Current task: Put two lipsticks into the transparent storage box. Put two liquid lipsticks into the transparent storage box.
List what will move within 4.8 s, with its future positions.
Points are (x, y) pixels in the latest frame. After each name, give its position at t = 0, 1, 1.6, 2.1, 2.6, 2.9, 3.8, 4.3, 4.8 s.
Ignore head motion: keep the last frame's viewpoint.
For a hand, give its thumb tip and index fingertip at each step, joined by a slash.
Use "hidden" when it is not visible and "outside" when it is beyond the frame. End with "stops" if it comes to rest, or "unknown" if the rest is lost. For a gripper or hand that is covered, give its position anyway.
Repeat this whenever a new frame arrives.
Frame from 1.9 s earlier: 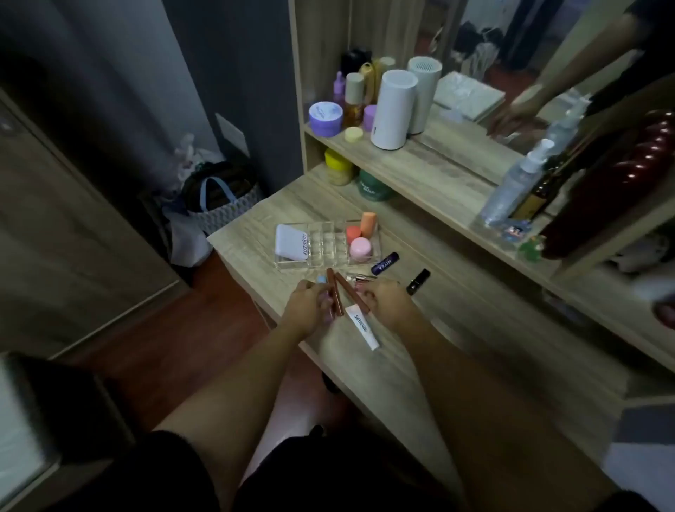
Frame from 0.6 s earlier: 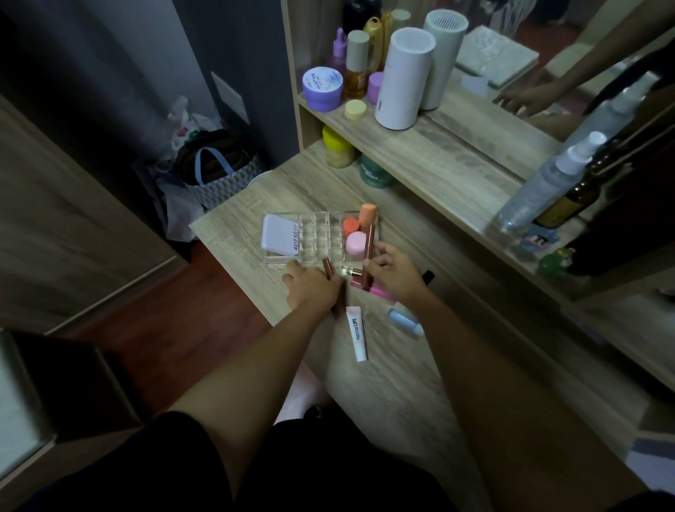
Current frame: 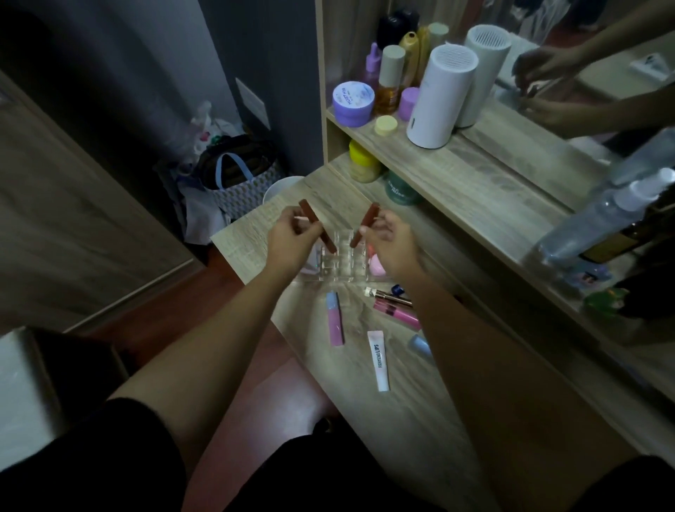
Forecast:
slim brown lipstick: (364, 225) (347, 230) stops
pink liquid lipstick with blue cap: (334, 319) (334, 319) (336, 320) (329, 278) (319, 239) (327, 244) stops
liquid lipstick with silver cap: (388, 297) (388, 297) (374, 295) (382, 258) (367, 221) (362, 231) (369, 234) stops
white squeeze tube: (379, 360) (379, 360) (379, 360) (379, 360) (379, 360) (379, 360) (376, 360) (333, 267) (338, 241)
bright pink liquid lipstick: (397, 312) (397, 312) (397, 312) (397, 312) (397, 312) (397, 312) (397, 336) (382, 277) (371, 246)
left hand: (319, 224)/(312, 219) (327, 238)/(320, 219) (346, 309)/(327, 313) (330, 274)/(322, 279) (326, 239)/(312, 237) (334, 248)/(319, 248) (388, 363)/(366, 344) (346, 274)/(329, 247) (340, 233)/(335, 233)
right hand: (362, 230)/(363, 218) (356, 241)/(362, 220) (375, 293)/(376, 288) (381, 249)/(382, 234) (371, 224)/(377, 208) (364, 236)/(366, 220) (395, 329)/(390, 320) (373, 271)/(377, 254) (371, 247)/(373, 230)

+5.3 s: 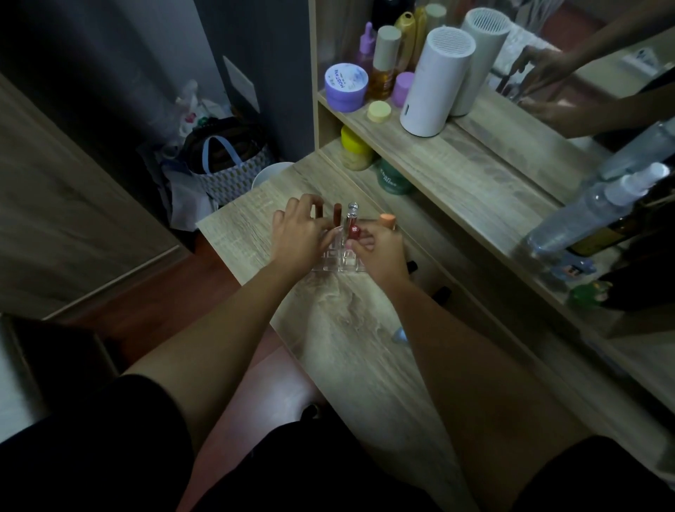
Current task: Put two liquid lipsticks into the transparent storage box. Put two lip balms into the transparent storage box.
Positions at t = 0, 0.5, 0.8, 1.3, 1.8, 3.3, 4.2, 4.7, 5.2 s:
white squeeze tube: (332, 241) (361, 242) (336, 237) stops
navy Nivea lip balm: (411, 267) (411, 267) (411, 267) (417, 286) (414, 286) (312, 258) (320, 259) stops
light blue lip balm: (402, 336) (402, 336) (402, 336) (426, 349) (425, 347) (338, 255) stops
black lipstick: (441, 296) (441, 296) (441, 296) (441, 296) (441, 296) (441, 296) (441, 296) (447, 301) (377, 268)
left hand: (335, 230)/(329, 227) (374, 241)/(368, 232) (384, 265)/(381, 259) (394, 288)/(392, 273) (393, 290)/(386, 276) (312, 259)/(306, 247) (316, 264)/(308, 245) (348, 318)/(340, 289) (345, 317)/(335, 284)
right hand: (349, 246)/(352, 230) (407, 262)/(415, 240) (427, 273)/(431, 255) (416, 347)/(416, 321) (425, 340)/(417, 326) (337, 262)/(338, 249) (357, 269)/(365, 253) (423, 295)/(450, 296) (373, 265)/(381, 248)

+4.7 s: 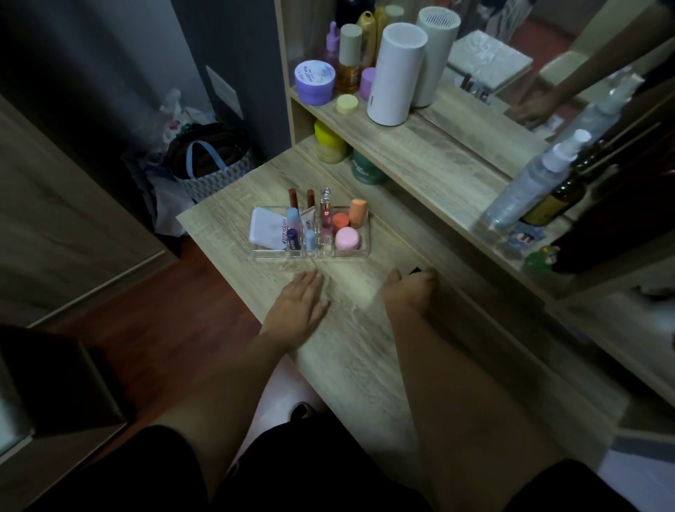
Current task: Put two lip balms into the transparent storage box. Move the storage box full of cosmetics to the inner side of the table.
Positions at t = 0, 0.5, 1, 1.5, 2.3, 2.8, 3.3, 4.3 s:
black lipstick: (413, 273) (347, 242) (323, 234) (324, 240) stops
transparent storage box: (310, 232) (310, 232) (310, 232) (310, 232) (307, 231) (309, 231) (318, 242) (479, 350)
left hand: (325, 300)/(317, 273) (322, 299)/(312, 270) (322, 300)/(312, 270) (324, 301)/(314, 271) (267, 275)/(262, 268) (263, 247)/(259, 225) (273, 252)/(267, 228) (437, 331)/(431, 295)
right hand: (397, 275)/(422, 276) (346, 247)/(354, 231) (328, 245)/(331, 225) (332, 246)/(333, 233) (338, 245)/(348, 222) (336, 258)/(368, 220) (346, 271)/(377, 237) (485, 388)/(537, 377)

